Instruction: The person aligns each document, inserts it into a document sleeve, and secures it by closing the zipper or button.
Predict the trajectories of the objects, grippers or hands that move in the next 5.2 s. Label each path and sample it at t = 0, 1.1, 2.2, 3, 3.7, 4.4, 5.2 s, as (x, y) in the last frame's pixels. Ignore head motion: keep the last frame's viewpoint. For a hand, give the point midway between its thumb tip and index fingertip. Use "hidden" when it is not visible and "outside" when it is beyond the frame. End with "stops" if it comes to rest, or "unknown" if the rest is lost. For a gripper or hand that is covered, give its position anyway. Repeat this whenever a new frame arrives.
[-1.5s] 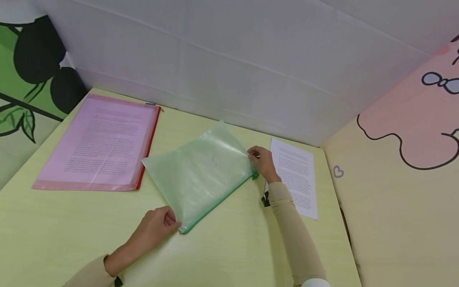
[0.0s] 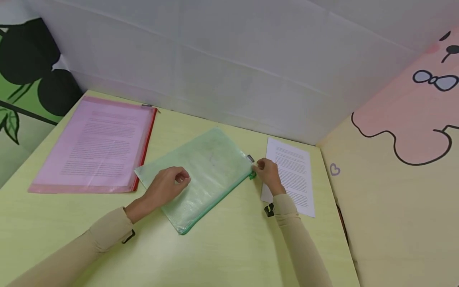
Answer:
green translucent zipper document sleeve: (198, 177) (197, 177) (198, 176) (199, 177) (201, 183) (206, 196) (206, 194)
left hand: (183, 180) (204, 167) (225, 147) (231, 148) (231, 146) (226, 149) (236, 146)
right hand: (248, 165) (248, 162) (244, 160) (242, 162) (241, 166) (241, 161) (236, 155)

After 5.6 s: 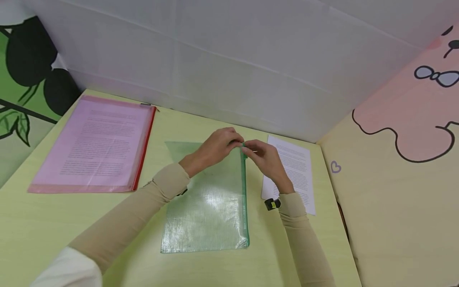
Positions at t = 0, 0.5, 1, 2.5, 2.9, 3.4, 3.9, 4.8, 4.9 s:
green translucent zipper document sleeve: (207, 194) (206, 194) (207, 194) (209, 193) (210, 193) (212, 192) (213, 190) (215, 187) (215, 186)
left hand: (236, 146) (233, 149) (232, 146) (229, 147) (228, 146) (225, 142) (221, 139) (216, 134) (215, 133)
right hand: (236, 149) (238, 148) (237, 148) (235, 148) (236, 151) (236, 156) (237, 163) (242, 177) (243, 179)

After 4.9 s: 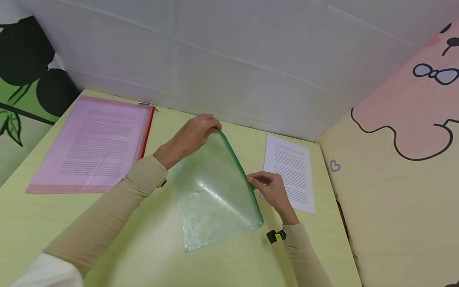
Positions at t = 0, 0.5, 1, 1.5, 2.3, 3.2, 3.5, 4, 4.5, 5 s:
green translucent zipper document sleeve: (214, 186) (212, 183) (213, 182) (211, 179) (210, 178) (211, 181) (209, 182) (207, 179) stops
left hand: (213, 132) (207, 128) (205, 126) (200, 122) (200, 122) (205, 127) (211, 126) (222, 130) (222, 133) (206, 145)
right hand: (242, 179) (246, 189) (253, 196) (257, 200) (261, 206) (245, 192) (242, 197) (239, 201) stops

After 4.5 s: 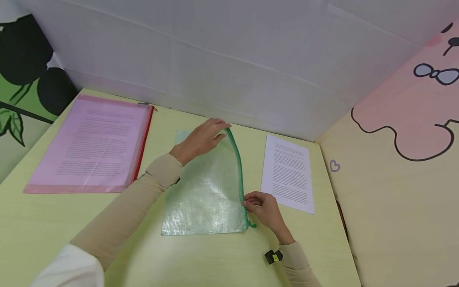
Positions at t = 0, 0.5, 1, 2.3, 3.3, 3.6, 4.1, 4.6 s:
left hand: (221, 133) (205, 145) (195, 177) (196, 178) (233, 169) (240, 170) (249, 171) (255, 174)
right hand: (238, 202) (237, 202) (238, 201) (241, 200) (277, 183) (285, 182) (296, 183) (302, 187)

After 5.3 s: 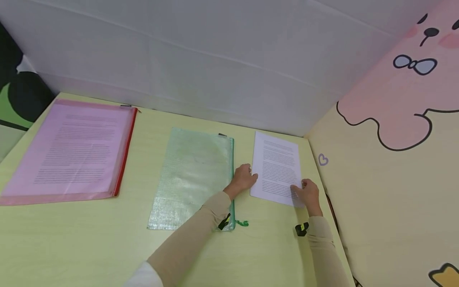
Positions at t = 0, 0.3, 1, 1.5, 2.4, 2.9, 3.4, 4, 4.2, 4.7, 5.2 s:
white printed paper sheets: (277, 167) (277, 167) (278, 170) (278, 170) (279, 169) (281, 169) (280, 170) (286, 157) (290, 154) (293, 159) (295, 164)
left hand: (246, 174) (244, 174) (248, 177) (250, 172) (253, 168) (257, 169) (255, 168) (250, 165) (249, 165) (245, 169) (244, 171)
right hand: (291, 184) (291, 184) (293, 184) (293, 185) (290, 185) (291, 182) (290, 180) (301, 174) (304, 174) (305, 182) (304, 189)

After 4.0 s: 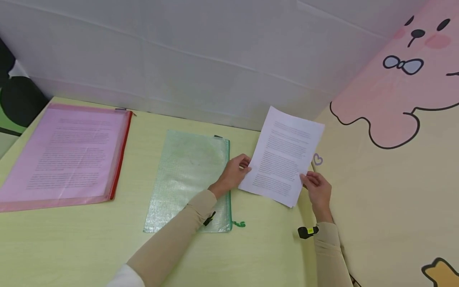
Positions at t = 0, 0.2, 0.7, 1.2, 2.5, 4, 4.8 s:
white printed paper sheets: (281, 157) (284, 154) (288, 159) (289, 163) (291, 167) (276, 166) (276, 168)
left hand: (245, 165) (244, 166) (240, 169) (239, 172) (243, 173) (236, 165) (232, 166)
right hand: (296, 174) (299, 174) (300, 181) (299, 188) (302, 186) (297, 181) (293, 180)

